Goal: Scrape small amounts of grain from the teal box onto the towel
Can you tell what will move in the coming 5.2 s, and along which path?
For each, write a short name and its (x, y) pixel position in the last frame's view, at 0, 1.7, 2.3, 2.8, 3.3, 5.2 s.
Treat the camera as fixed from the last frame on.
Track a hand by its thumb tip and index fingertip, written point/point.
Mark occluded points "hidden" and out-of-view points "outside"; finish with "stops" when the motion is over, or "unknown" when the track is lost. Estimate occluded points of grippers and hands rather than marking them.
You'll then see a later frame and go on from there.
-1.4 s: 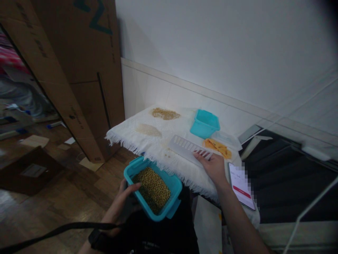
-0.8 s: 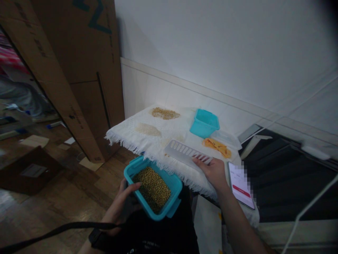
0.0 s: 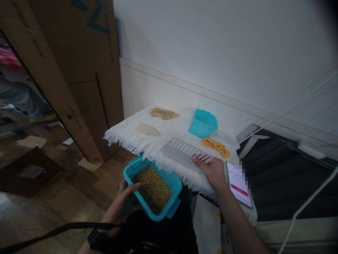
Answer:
teal box of green beans: (153, 188) hidden (155, 193) (155, 193) hidden (162, 199)
white slotted plastic scraper: (185, 154) (184, 128) (181, 130) (162, 122) (157, 119) (153, 128)
right hand: (192, 158)/(192, 159) (187, 129)/(190, 130) (182, 137)/(184, 140) (165, 133)/(165, 135) (159, 128)/(160, 131) (156, 128)/(159, 128)

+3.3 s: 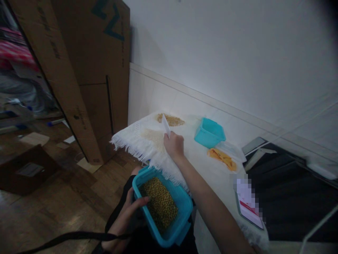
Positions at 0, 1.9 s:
white slotted plastic scraper: (166, 126) (161, 134)

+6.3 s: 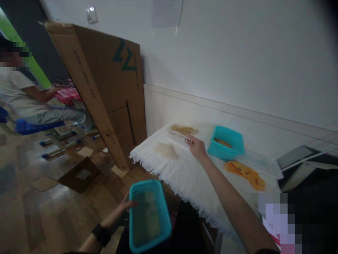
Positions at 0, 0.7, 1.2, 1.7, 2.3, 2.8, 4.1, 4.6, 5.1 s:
teal box of white rice: (149, 215) (154, 198) (152, 196) (153, 196) (152, 196) (152, 195) (149, 191) stops
white slotted plastic scraper: (181, 138) (184, 146) (184, 152) (179, 158) (176, 167) (173, 173) (174, 163) (161, 184) (167, 162)
left hand: (138, 199)/(137, 191) (146, 195)/(142, 189) (143, 193)/(139, 189) (145, 191)/(139, 186) (144, 192)/(140, 187) (144, 190)/(140, 186) (140, 186)/(138, 183) stops
right hand: (187, 141)/(184, 137) (193, 149)/(190, 143) (194, 157)/(190, 150) (191, 169)/(183, 162) (196, 185)/(183, 174) (195, 194)/(180, 181) (193, 179)/(182, 169) (186, 202)/(170, 191) (185, 173)/(174, 166)

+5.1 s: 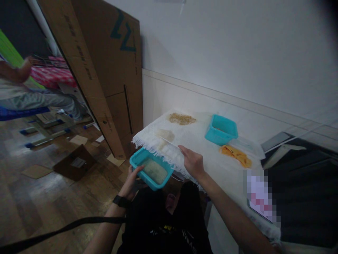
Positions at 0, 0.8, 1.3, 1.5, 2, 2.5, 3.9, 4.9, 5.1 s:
white slotted plastic scraper: (171, 143) (169, 149) (163, 148) (163, 157) (164, 156) (180, 135) (170, 145) (166, 142) (162, 143)
right hand: (187, 153)/(177, 147) (185, 159)/(175, 151) (181, 156)/(169, 150) (181, 164)/(171, 159) (182, 163)/(171, 157) (191, 139)/(188, 136) (186, 149)/(179, 145) (181, 145)/(174, 142) (176, 144)/(170, 142)

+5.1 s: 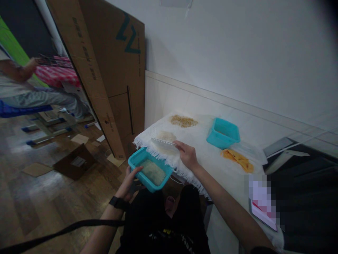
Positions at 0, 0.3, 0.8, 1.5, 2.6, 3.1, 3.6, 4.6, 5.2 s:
white slotted plastic scraper: (164, 145) (165, 150) (177, 154) (167, 163) (173, 149) (159, 160) (157, 150) (182, 142) (180, 145)
right hand: (178, 146)/(171, 144) (181, 154)/(173, 151) (195, 165)/(185, 156) (190, 181)/(178, 172) (190, 162)/(181, 152) (182, 175)/(169, 165) (174, 161)/(163, 153) (192, 148)/(188, 143) (194, 152)/(188, 147)

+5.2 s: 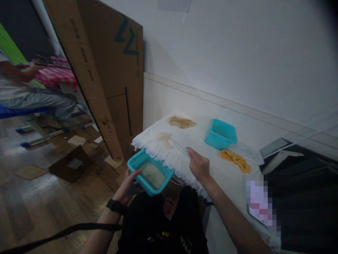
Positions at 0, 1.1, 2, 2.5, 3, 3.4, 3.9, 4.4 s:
white slotted plastic scraper: (178, 146) (164, 158) (166, 146) (161, 158) (160, 142) (157, 155) (163, 152) (170, 148)
right hand: (192, 153)/(186, 148) (184, 171)/(173, 162) (181, 155)/(172, 149) (180, 167)/(170, 162) (175, 149)/(166, 144) (172, 163)/(164, 160) (182, 163)/(173, 158) (184, 157)/(178, 151)

